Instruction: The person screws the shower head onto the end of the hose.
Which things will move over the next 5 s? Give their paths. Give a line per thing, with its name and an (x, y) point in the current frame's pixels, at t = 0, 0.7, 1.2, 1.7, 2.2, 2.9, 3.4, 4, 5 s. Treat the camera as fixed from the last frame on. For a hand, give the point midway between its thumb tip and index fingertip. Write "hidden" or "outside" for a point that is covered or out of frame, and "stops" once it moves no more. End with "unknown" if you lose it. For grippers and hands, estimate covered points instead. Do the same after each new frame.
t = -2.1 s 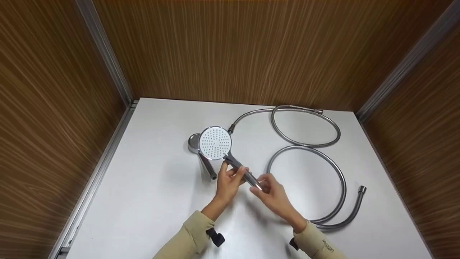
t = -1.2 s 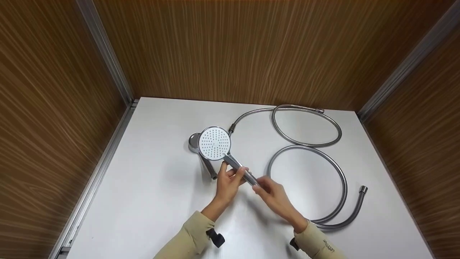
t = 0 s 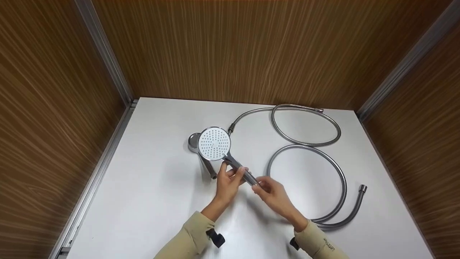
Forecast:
large white-faced shower head: (220, 151) (219, 152) (216, 154) (213, 162) (208, 174) (205, 181) (206, 182) (208, 178) (197, 174)
left hand: (244, 163) (244, 163) (241, 167) (235, 174) (231, 181) (229, 188) (229, 191) (233, 196) (234, 173)
right hand: (256, 183) (256, 184) (254, 187) (250, 193) (247, 199) (246, 203) (245, 204) (246, 204) (247, 196)

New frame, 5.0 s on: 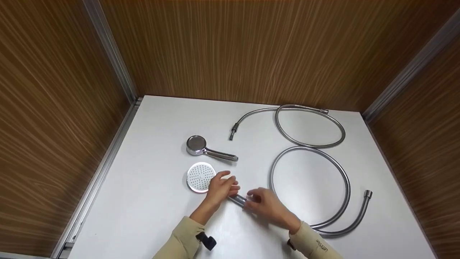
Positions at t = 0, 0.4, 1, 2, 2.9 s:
left hand: (236, 173) (237, 170) (238, 159) (229, 141) (225, 138)
right hand: (249, 197) (251, 177) (254, 148) (249, 131) (242, 135)

